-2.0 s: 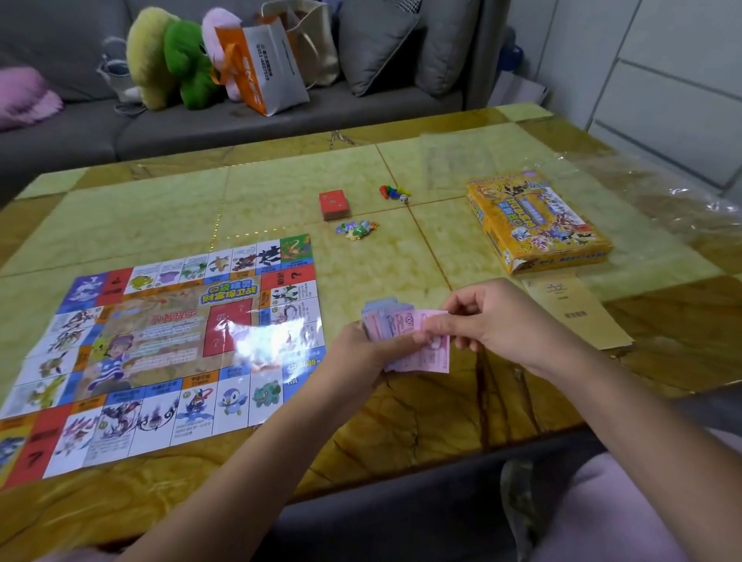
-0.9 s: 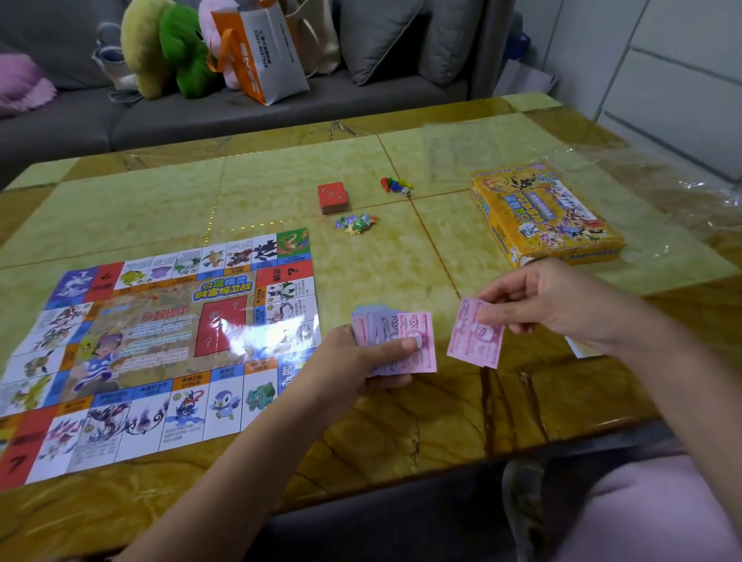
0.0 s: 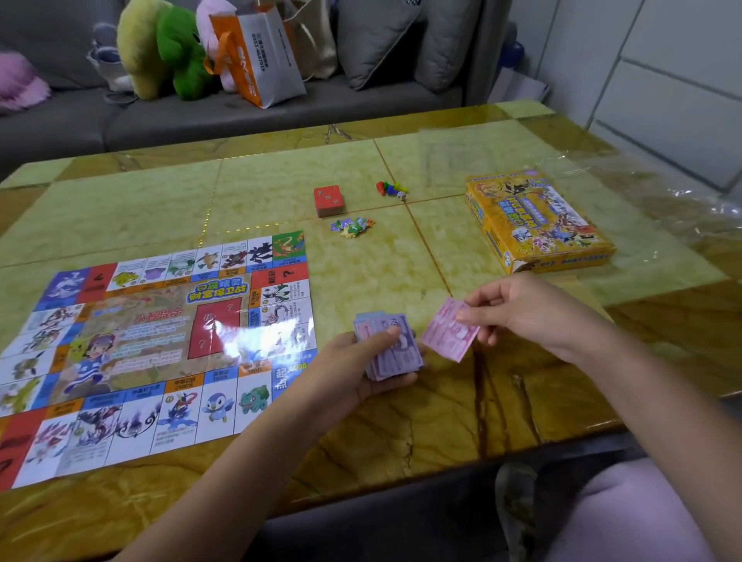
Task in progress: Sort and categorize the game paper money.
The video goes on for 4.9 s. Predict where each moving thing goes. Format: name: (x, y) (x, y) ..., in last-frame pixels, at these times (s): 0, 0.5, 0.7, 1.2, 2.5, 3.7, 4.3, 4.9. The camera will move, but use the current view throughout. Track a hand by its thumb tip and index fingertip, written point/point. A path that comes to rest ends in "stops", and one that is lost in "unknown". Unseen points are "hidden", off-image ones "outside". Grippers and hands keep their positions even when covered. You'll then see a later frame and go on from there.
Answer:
stack of mixed play money: (387, 344) (385, 341) (384, 341) (378, 328) (368, 329) (379, 339) stops
pink play money bills: (452, 329) (464, 306) hidden hidden (464, 308) stops
purple play money bills: (397, 344) (395, 339) (402, 343) (431, 340) (417, 348) (492, 336) stops
left hand: (399, 328)/(412, 337) (382, 336)/(400, 330) (392, 340)/(402, 332) (402, 348)/(406, 328) (405, 349)/(399, 335) (410, 355)/(403, 343) stops
right hand: (455, 320)/(456, 318) (475, 296)/(486, 288) (430, 302)/(438, 299) (432, 333)/(419, 313) (427, 339)/(415, 315) (500, 329)/(510, 327) (475, 349)/(478, 322) (478, 349)/(477, 330)

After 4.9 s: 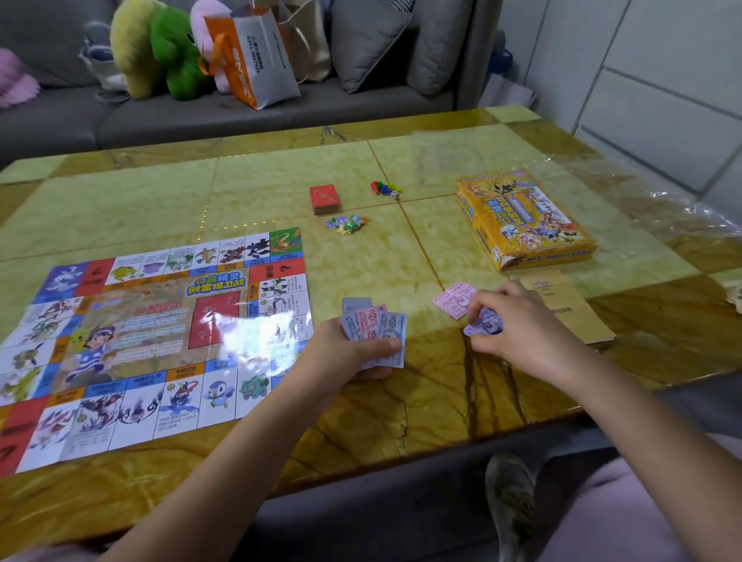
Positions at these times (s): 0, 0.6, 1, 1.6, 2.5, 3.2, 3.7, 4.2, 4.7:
pink play money bill: hidden hidden hidden hidden hidden (407, 325) (437, 337) (467, 273) (451, 298)
blue play money bills: (393, 337) (390, 336) (390, 337) (390, 338) (385, 330) (431, 343) (422, 348) (412, 340) (407, 339)
left hand: (402, 343)/(394, 332) (401, 342)/(394, 332) (400, 344)/(394, 333) (400, 343)/(394, 334) (385, 330)/(393, 324) (402, 336)/(412, 328) (414, 352)/(414, 342) (405, 348)/(401, 339) (400, 345)/(396, 336)
right hand: (468, 338)/(467, 320) (486, 349)/(465, 313) (483, 347)/(465, 323) (475, 341)/(457, 322) (447, 295)/(438, 284) (421, 334)/(413, 307) (416, 338)/(441, 337) (473, 268)/(476, 272) (449, 294)/(463, 290)

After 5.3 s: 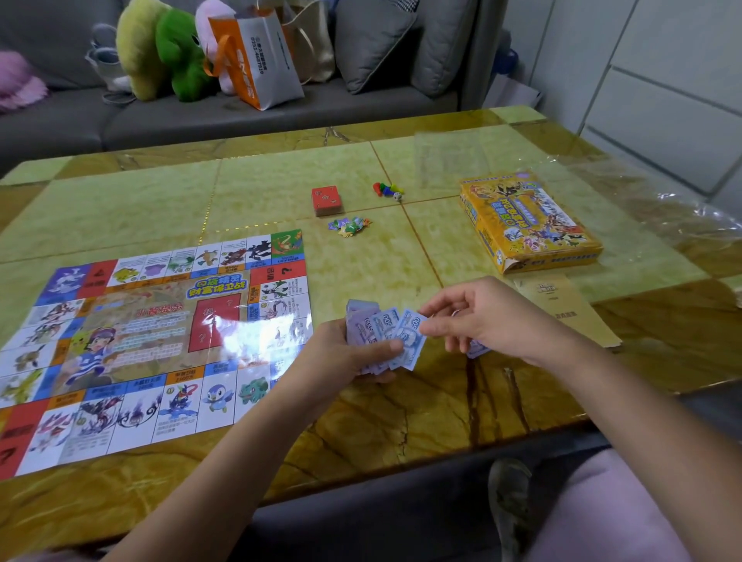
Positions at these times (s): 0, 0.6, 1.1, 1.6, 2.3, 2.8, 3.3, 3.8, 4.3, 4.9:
stack of mixed play money: (371, 331) (387, 345) (406, 363) (411, 370) (401, 363) (397, 362) (394, 359) (387, 352) stops
purple play money bills: (477, 349) (477, 349) (477, 349) (477, 349) (477, 349) (474, 330) stops
blue play money bills: (407, 338) (421, 358) (479, 372) (506, 374) (507, 377) (490, 357) stops
left hand: (404, 344)/(400, 338) (413, 362)/(414, 356) (432, 369)/(431, 370) (424, 368)/(435, 371) (414, 364)/(425, 365) (411, 362)/(420, 363) (407, 359)/(418, 361) (400, 350)/(413, 350) stops
right hand: (416, 330)/(417, 320) (422, 342)/(426, 328) (485, 358)/(493, 360) (518, 362)/(524, 367) (498, 390)/(472, 356) (484, 361)/(458, 337) (470, 308)/(449, 294) (465, 303)/(449, 295) (466, 303)/(443, 275) (451, 293)/(438, 279)

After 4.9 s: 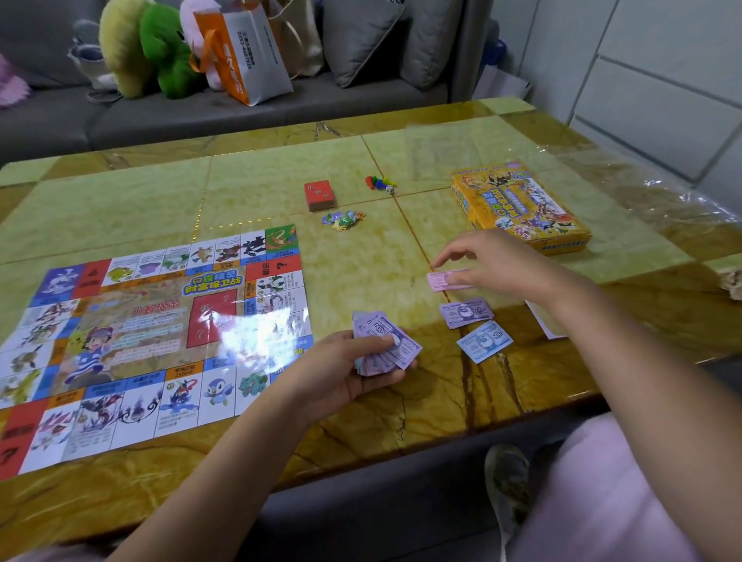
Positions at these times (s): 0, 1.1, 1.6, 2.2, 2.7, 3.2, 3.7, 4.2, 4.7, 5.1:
stack of mixed play money: (384, 343) (384, 344) (386, 344) (396, 341) (388, 337) (379, 330) (373, 329) (364, 327) (348, 317) (372, 331)
blue play money bills: (485, 341) (481, 350) (468, 337) hidden hidden hidden hidden hidden hidden (470, 334)
purple play money bills: hidden hidden hidden (435, 358) (434, 347) (430, 336) (425, 335) (411, 340) (413, 345) (416, 350)
left hand: (395, 342)/(407, 343) (396, 342)/(407, 342) (390, 339)/(406, 341) (419, 355)/(424, 346) (415, 349)/(417, 337) (406, 339)/(413, 329) (408, 336)/(410, 331) (389, 343)/(390, 338) (361, 330)/(375, 333) (392, 341)/(387, 361)
right hand: (445, 282)/(432, 270) (486, 375)/(474, 359) (468, 345)/(465, 343) (424, 349)/(419, 324) (424, 341)/(428, 331) (425, 331)/(424, 320) (423, 326)/(422, 312) (413, 344)/(421, 342) (413, 347)/(412, 342) (408, 350)/(406, 338)

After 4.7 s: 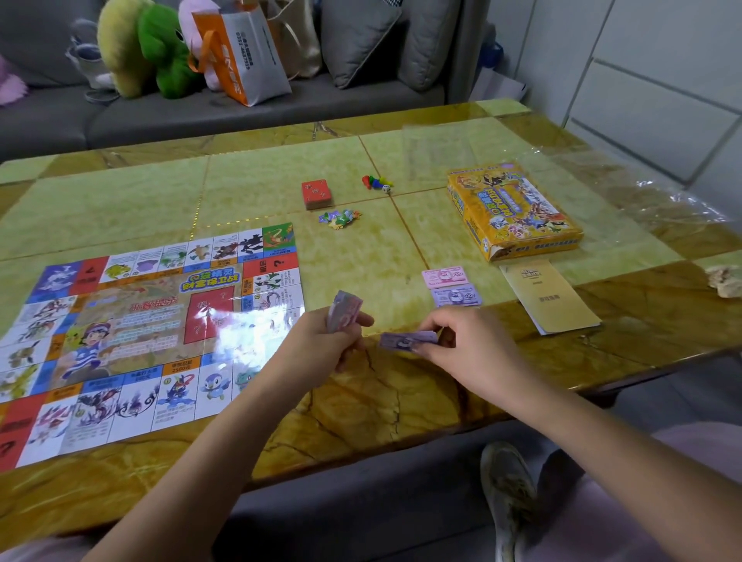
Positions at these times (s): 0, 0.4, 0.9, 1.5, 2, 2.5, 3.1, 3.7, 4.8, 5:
stack of mixed play money: (344, 313) (368, 327) (366, 323) (368, 327) (367, 324) (367, 329) (373, 327) (360, 319) (354, 317) (354, 315)
purple play money bills: (408, 341) (410, 345) (410, 336) (456, 287) (455, 291) (453, 294) hidden hidden (455, 294) (455, 294)
pink play money bill: hidden hidden hidden (379, 324) (378, 322) (375, 330) (406, 336) (423, 308) (440, 272) (440, 272)
left hand: (357, 325)/(370, 329) (387, 337)/(382, 356) (388, 324)/(386, 354) (389, 333)/(395, 340) (387, 333)/(395, 339) (387, 318)/(399, 333) (396, 336)/(399, 334) (383, 325)/(377, 320) (376, 324)/(373, 316) (382, 328)/(374, 318)
right hand: (408, 342)/(407, 338) (402, 345)/(401, 333) (410, 326)/(407, 324) (455, 275)/(451, 271) (455, 285)/(450, 283) (454, 279)/(453, 278) (399, 323)/(399, 316) (422, 299)/(419, 294) (433, 249)/(451, 254) (387, 303)/(402, 306)

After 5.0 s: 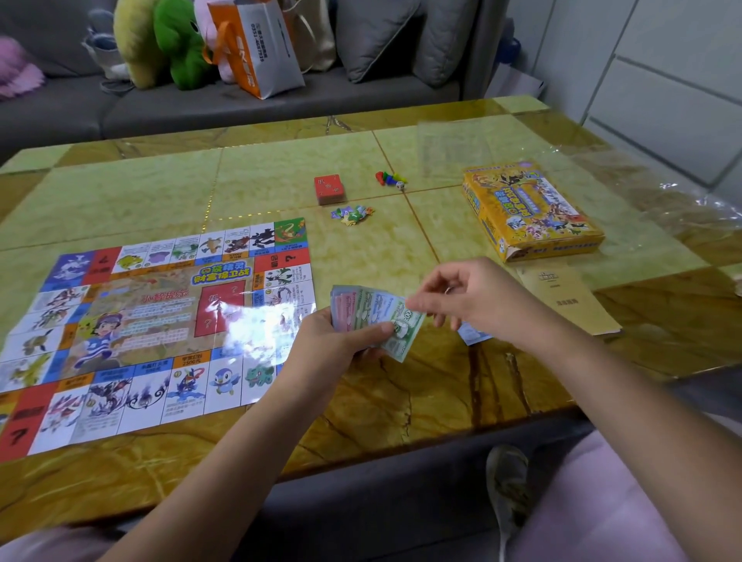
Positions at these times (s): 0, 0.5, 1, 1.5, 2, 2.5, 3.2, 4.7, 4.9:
stack of mixed play money: (366, 314) (374, 316) (366, 312) (386, 323) (384, 323) (378, 320) (379, 327) stops
blue play money bills: (473, 334) (473, 334) (473, 334) (473, 334) (473, 334) (473, 334) (473, 334) (498, 354) (497, 354)
green play money bill: (401, 330) (421, 337) (439, 303) (443, 314) (408, 321) (400, 313) (398, 326) stops
blue play money bills: (384, 308) (404, 318) (403, 328) (429, 353) (428, 354) (441, 326) (486, 321) (496, 344) (494, 344)
left hand: (396, 328)/(387, 318) (391, 315)/(399, 314) (394, 327)/(388, 310) (417, 350)/(407, 326) (413, 349)/(407, 326) (397, 325)/(402, 319) (396, 333)/(398, 323) stops
right hand: (402, 302)/(417, 306) (422, 320)/(423, 318) (445, 287)/(447, 286) (445, 303)/(445, 300) (414, 331)/(428, 318) (445, 322)/(451, 308) (492, 316)/(503, 311) (499, 357)/(481, 322) (497, 358)/(487, 329)

